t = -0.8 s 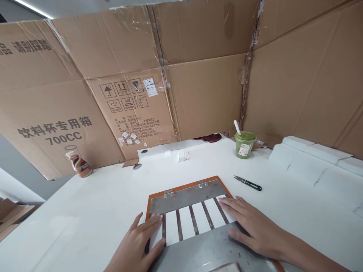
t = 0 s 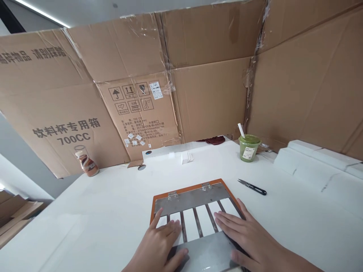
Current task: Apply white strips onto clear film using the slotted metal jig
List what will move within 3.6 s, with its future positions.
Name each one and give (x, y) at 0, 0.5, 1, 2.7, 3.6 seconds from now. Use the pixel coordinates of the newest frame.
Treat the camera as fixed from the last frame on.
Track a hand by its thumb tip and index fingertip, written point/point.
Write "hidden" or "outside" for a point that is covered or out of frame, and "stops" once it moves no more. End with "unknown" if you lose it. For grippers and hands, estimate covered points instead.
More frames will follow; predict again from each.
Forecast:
hinged slotted metal plate: (200, 234) (200, 234) (200, 234) (203, 239) (178, 194)
left hand: (184, 251)/(187, 238) (184, 230)/(182, 232) (195, 265)/(202, 241) outside (99, 258)/(115, 240)
right hand: (228, 263)/(213, 220) (220, 239)/(207, 209) outside/(200, 231) unknown

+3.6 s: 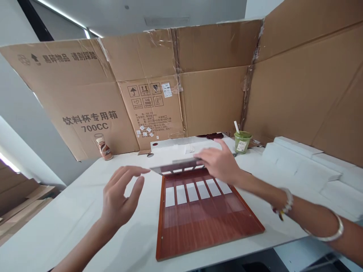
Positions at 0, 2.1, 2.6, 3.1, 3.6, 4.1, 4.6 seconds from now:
hinged slotted metal plate: (184, 164) (187, 146) stops
clear film strip: (170, 206) (170, 206) (170, 206) (170, 206) (170, 206) (171, 201) (172, 197)
left hand: (146, 176)/(152, 173) (176, 260)/(186, 235) unknown

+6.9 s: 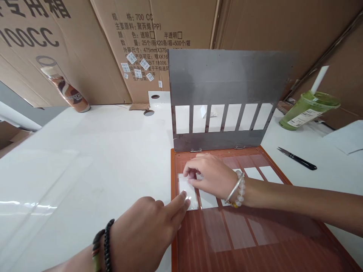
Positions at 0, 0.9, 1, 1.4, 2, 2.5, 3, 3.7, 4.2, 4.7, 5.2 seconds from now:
clear film strip: (210, 204) (210, 204) (210, 204) (210, 204) (210, 204) (210, 204) (210, 204) (210, 204) (210, 204) (212, 202) (208, 196)
left hand: (158, 231)/(184, 208) (163, 235)/(181, 215) (161, 234)/(180, 214) (159, 236)/(182, 213) (160, 237)/(176, 217) (173, 212)/(184, 209) (168, 230)/(188, 205) (169, 211)/(180, 193) (196, 194)/(200, 182) (182, 202)/(202, 188) (180, 201)/(204, 189)
right hand: (194, 176)/(187, 178) (195, 181)/(199, 196) (195, 181)/(200, 196) (196, 181)/(199, 195) (197, 181)/(202, 196) (195, 183)/(198, 195) (193, 205)/(200, 208) (198, 214)/(200, 205) (241, 249)/(229, 237) (224, 257)/(233, 247) (219, 207)/(218, 209)

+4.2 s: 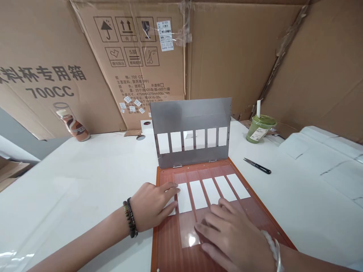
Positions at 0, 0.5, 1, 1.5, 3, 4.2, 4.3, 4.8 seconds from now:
clear film strip: (185, 208) (186, 207) (184, 203) (182, 198) stops
left hand: (174, 201)/(179, 193) (164, 210)/(182, 198) (162, 209)/(183, 199) (160, 211)/(177, 202) (165, 211)/(184, 209) (159, 211)/(183, 205) (159, 213)/(183, 205) (156, 208)/(183, 205)
right hand: (203, 239)/(197, 232) (195, 251)/(202, 243) (192, 211)/(189, 211) (184, 209)/(187, 211) (184, 193)/(186, 196) (183, 194)/(186, 196) (183, 188)/(183, 188) (189, 183)/(183, 179)

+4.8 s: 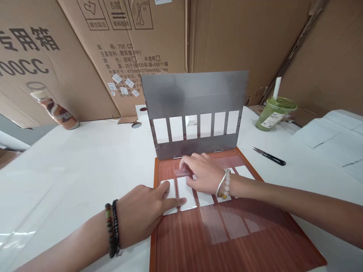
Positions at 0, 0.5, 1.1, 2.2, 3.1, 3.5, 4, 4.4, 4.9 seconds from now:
clear film strip: (206, 204) (206, 204) (206, 204) (206, 204) (206, 204) (206, 204) (206, 194) (204, 194) (203, 188)
left hand: (152, 207)/(185, 202) (151, 210)/(185, 201) (153, 209)/(185, 201) (152, 223)/(184, 200) (196, 198)/(203, 185) (196, 202)/(201, 188) (192, 212)/(203, 187) (193, 216)/(203, 186) (192, 221)/(199, 192)
right hand: (191, 177)/(184, 173) (192, 184)/(194, 192) (195, 184)/(199, 198) (191, 208)/(202, 215) (242, 210)/(229, 210) (234, 231)/(225, 231) (206, 223)/(213, 226) (210, 223)/(210, 228) (201, 197)/(204, 201)

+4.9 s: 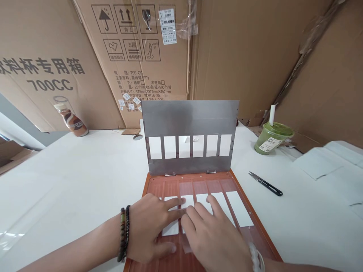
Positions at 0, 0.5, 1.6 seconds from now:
left hand: (171, 251)/(185, 218) outside/(187, 211) outside/(193, 233)
right hand: (184, 224)/(188, 229) (191, 214)/(195, 218) (189, 204)/(192, 209)

